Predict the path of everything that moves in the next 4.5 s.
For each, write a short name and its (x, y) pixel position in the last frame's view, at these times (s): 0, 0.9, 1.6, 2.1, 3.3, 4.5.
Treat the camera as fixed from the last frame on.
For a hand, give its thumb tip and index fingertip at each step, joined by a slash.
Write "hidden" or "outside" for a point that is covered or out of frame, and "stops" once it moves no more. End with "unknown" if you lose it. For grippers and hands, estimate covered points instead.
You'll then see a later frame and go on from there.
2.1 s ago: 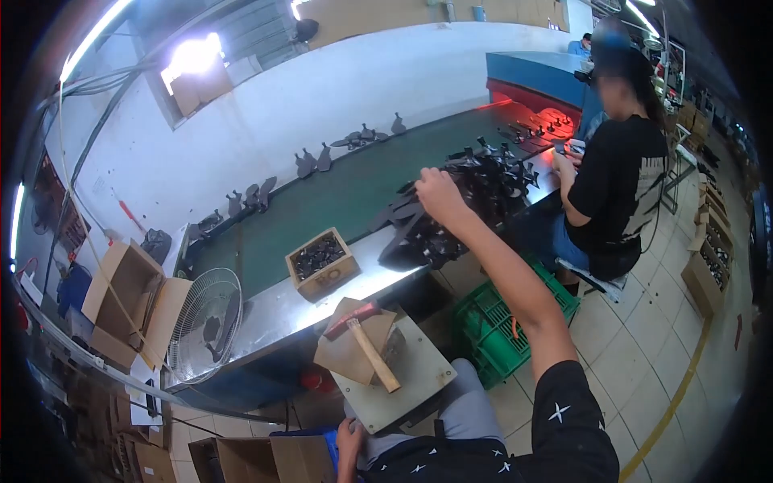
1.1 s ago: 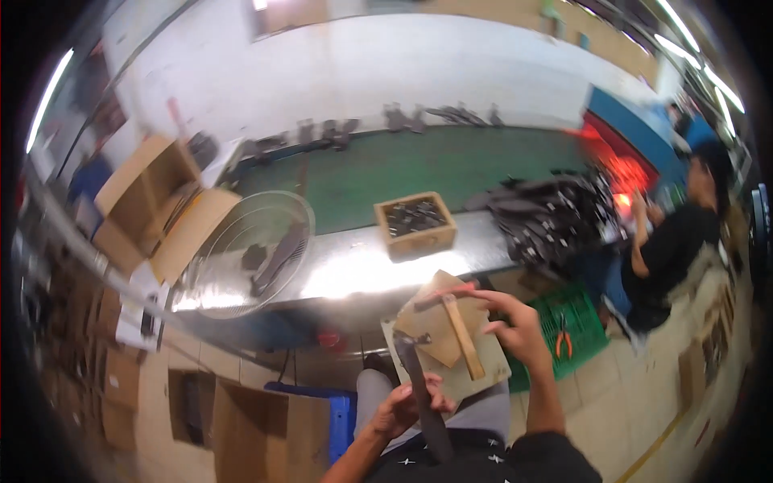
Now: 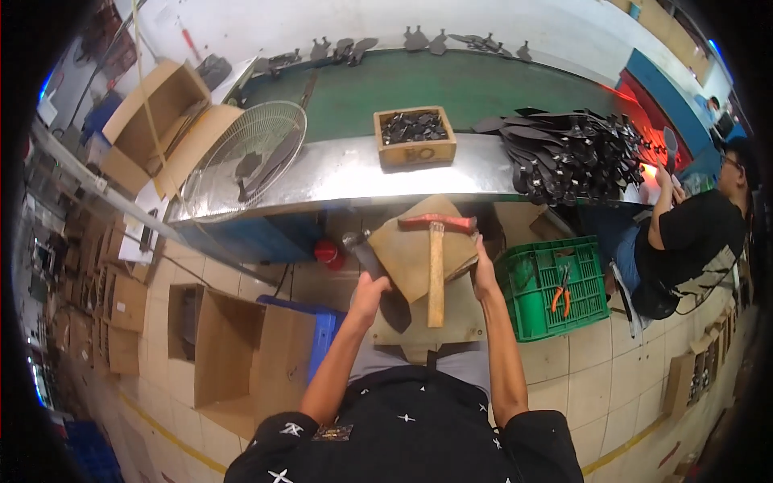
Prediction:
red-headed hammer with wooden handle: (436, 257) (452, 273) (582, 362) (577, 369) (527, 309) (453, 231)
black high-heel shoe sole: (380, 285) (369, 307) (416, 275) (416, 275) (416, 275) (437, 295)
small black heel tip: hidden hidden hidden (439, 125) (474, 308) (433, 237)
left hand: (386, 284)/(392, 267) (367, 289)/(332, 247) (415, 114)/(404, 116) (438, 124)/(436, 114) (449, 295)/(437, 239) (438, 247)/(438, 231)
right hand: (480, 236)/(459, 233) (441, 299)/(434, 312) (570, 365)/(567, 370) (552, 362)/(549, 353) (472, 326)/(485, 309) (449, 243)/(456, 237)

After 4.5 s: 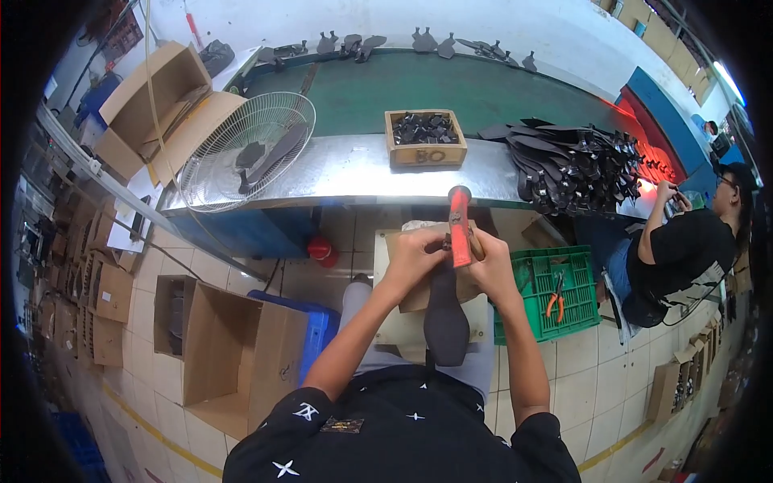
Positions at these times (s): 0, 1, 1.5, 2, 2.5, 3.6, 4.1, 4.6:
red-headed hammer with wooden handle: (465, 238) (473, 262) (533, 281) (590, 306) (495, 258) (466, 284) stops
black high-heel shoe sole: (444, 299) (447, 306) (443, 305) (445, 303) (439, 361) (442, 396) (448, 387) (458, 386)
small black heel tip: (443, 243) (445, 244) (447, 244) (450, 245) (457, 309) (467, 365) stops
left hand: (446, 252)/(448, 237) (446, 252)/(449, 239) (448, 267)/(427, 208) (453, 271)/(431, 211) (449, 325)/(456, 312) (463, 383)/(473, 403) (467, 374)/(475, 397) (470, 378)/(474, 403)
right hand: (459, 249)/(466, 244) (466, 278)/(471, 261) (509, 293)/(519, 263) (556, 299)/(546, 266) (483, 267)/(490, 249) (495, 341)/(452, 370) (495, 336)/(455, 366) (500, 340)/(459, 370)

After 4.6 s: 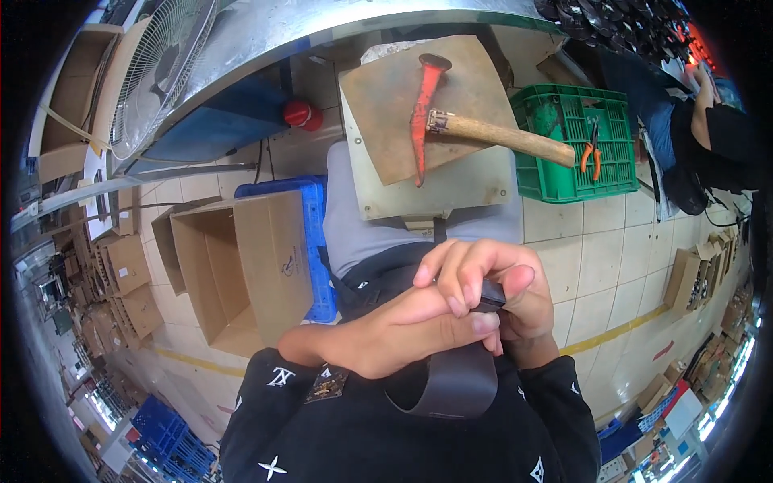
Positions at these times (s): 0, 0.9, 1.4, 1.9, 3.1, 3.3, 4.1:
black high-heel shoe sole: (459, 368) (460, 380) (467, 379) (476, 337) (135, 50) stops
small black heel tip: (492, 293) (500, 301) (503, 301) (506, 267) hidden hidden hidden
left hand: (486, 319)/(493, 346) (496, 330)/(499, 355) (507, 334)/(491, 350) (506, 300)/(497, 309) (219, 126)/(228, 100) (231, 139)/(217, 106) (367, 120)/(355, 99)
right hand: (544, 271)/(467, 305) (552, 282)/(459, 309) (636, 290)/(618, 250) (574, 228)/(551, 223) unknown

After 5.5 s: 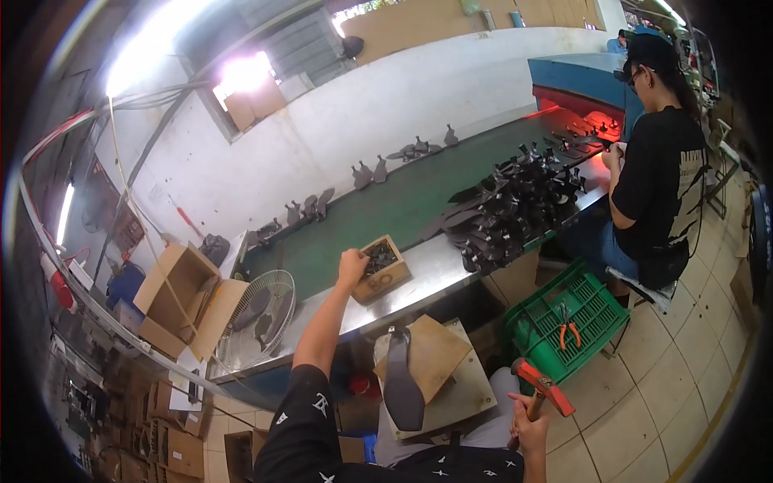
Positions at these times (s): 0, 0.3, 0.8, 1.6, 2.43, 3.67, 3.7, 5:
red-headed hammer with wooden handle: (537, 400) (543, 394) (501, 344) (458, 379) (434, 329) (424, 355) (425, 356) (478, 351)
black high-heel shoe sole: (401, 379) (401, 379) (401, 379) (401, 379) (425, 386) (436, 393) stops
small black heel tip: hidden hidden (397, 346) (414, 394) (414, 339) hidden hidden (416, 351)
left hand: (367, 255)/(363, 255) (360, 248)/(355, 252) (389, 354)/(388, 351) (401, 403)/(396, 395) (422, 352)/(415, 340) (425, 356)/(424, 346) (425, 356)/(424, 346) (424, 366)/(399, 329)
right hand: (516, 402)/(510, 398) (523, 393)/(517, 390) (466, 353)/(466, 342) (418, 409)/(426, 387) (419, 342)/(416, 331) (430, 373)/(428, 352) (431, 374)/(428, 353) (451, 378)/(453, 350)

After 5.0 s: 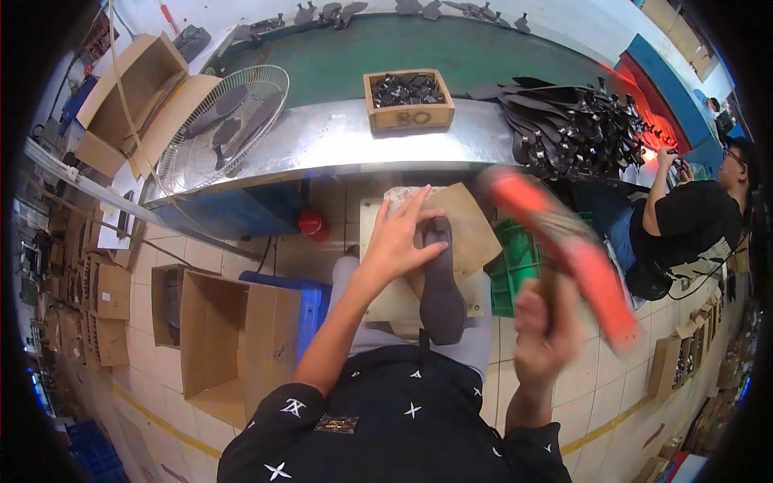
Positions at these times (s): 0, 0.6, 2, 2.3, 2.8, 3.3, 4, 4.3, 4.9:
red-headed hammer with wooden handle: (556, 275) (484, 233) (455, 262) (455, 262) (455, 262) (425, 244) (492, 307) (520, 345) (523, 331)
brown square mat: (449, 239) (449, 239) (449, 239) (449, 239) (442, 239) (428, 227) stops
black high-heel shoe sole: (440, 283) (440, 361) (440, 375) (264, 114) (209, 118) stops
black high-heel shoe sole: hidden hidden hidden hidden hidden hidden (564, 100) (582, 77) (440, 248)
small black heel tip: (441, 223) (451, 300) (446, 312) hidden hidden hidden hidden hidden hidden
left hand: (442, 246)/(431, 188) (449, 326)/(445, 322) (427, 339)/(414, 343) (181, 110)/(183, 128) (394, 225)/(377, 201) (394, 190)/(386, 164) (588, 93)/(568, 73) (594, 76)/(583, 69) (452, 190)/(448, 181)
right hand: (522, 296)/(539, 263) (488, 257)/(493, 223) (484, 321)/(480, 311) (559, 280)/(547, 291) (515, 233)/(497, 214) (448, 262)/(476, 232) (474, 309)/(471, 305) (516, 337)/(511, 338) (513, 317)/(511, 320)

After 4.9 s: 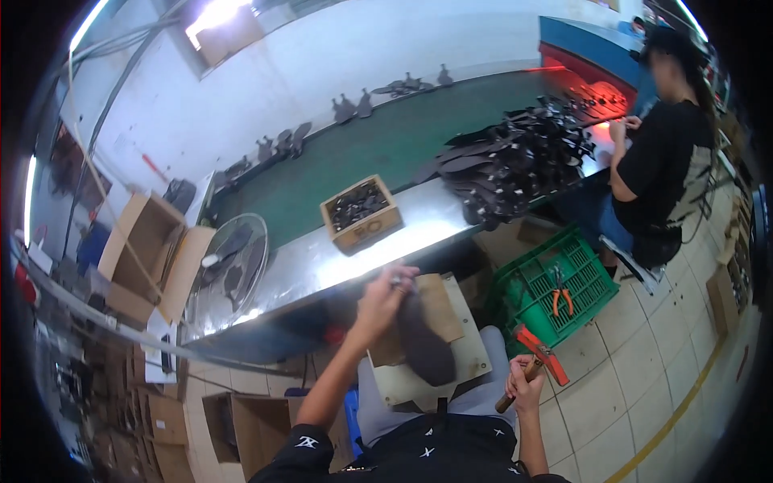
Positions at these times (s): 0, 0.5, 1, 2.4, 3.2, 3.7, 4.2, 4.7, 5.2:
red-headed hammer with wooden handle: (531, 371) (539, 374) (533, 335) (474, 348) (444, 274) (430, 276) (424, 287) (449, 296) (437, 293)
black high-heel shoe sole: (418, 332) (427, 336) (427, 336) (427, 336) (440, 336) stops
small black heel tip: hidden hidden (395, 220) (426, 347) (419, 283) (415, 285) (408, 288) (418, 291) hidden
left hand: (410, 283)/(408, 275) (362, 199)/(360, 197) (384, 225)/(390, 220) (412, 361)/(415, 341) (420, 289)/(415, 279) (424, 297)/(419, 284) (420, 297)/(414, 283) (419, 299)/(417, 285) (421, 309)/(404, 278)
right hand: (515, 363)/(516, 366) (519, 369)/(520, 368) (505, 335)/(503, 324) (434, 359)/(434, 349) (426, 286)/(425, 271) (423, 289)/(420, 280) (426, 292)/(420, 282) (441, 312)/(443, 289) (433, 313)/(437, 296)

